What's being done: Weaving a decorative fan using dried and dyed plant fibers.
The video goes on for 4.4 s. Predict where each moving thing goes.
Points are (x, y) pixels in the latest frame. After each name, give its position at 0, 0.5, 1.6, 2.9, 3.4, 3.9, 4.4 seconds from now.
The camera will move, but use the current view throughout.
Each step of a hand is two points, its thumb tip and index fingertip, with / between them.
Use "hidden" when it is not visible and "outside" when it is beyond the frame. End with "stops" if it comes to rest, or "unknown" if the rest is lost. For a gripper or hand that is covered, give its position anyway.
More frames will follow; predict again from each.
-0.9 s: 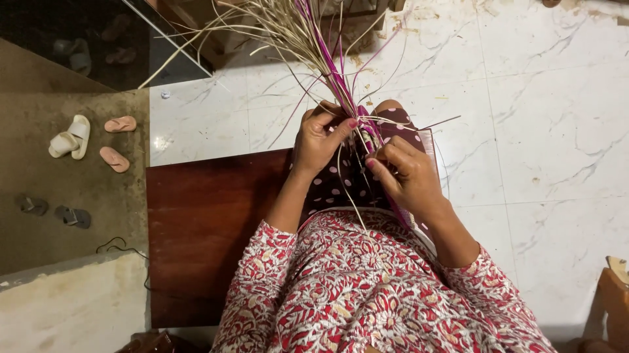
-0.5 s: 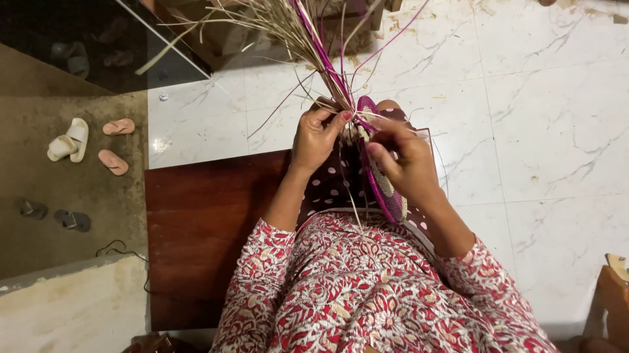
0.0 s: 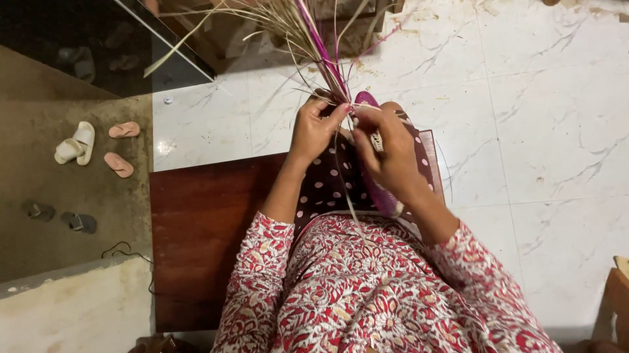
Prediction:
purple and cream woven fan with loose fiber ends: (362, 116) (364, 124) (370, 134) (385, 139) (376, 137) stops
left hand: (351, 111)/(351, 107) (350, 104)/(353, 100) (360, 105)/(368, 100) (383, 114)/(376, 127) (375, 109)/(360, 127) (372, 109)/(371, 115) (375, 112)/(372, 111)
right hand: (354, 131)/(355, 112) (358, 156)/(351, 146) (358, 100)/(358, 85) (380, 174)/(378, 174) (383, 117)/(393, 114) (382, 125)/(387, 128) (382, 117)/(369, 114)

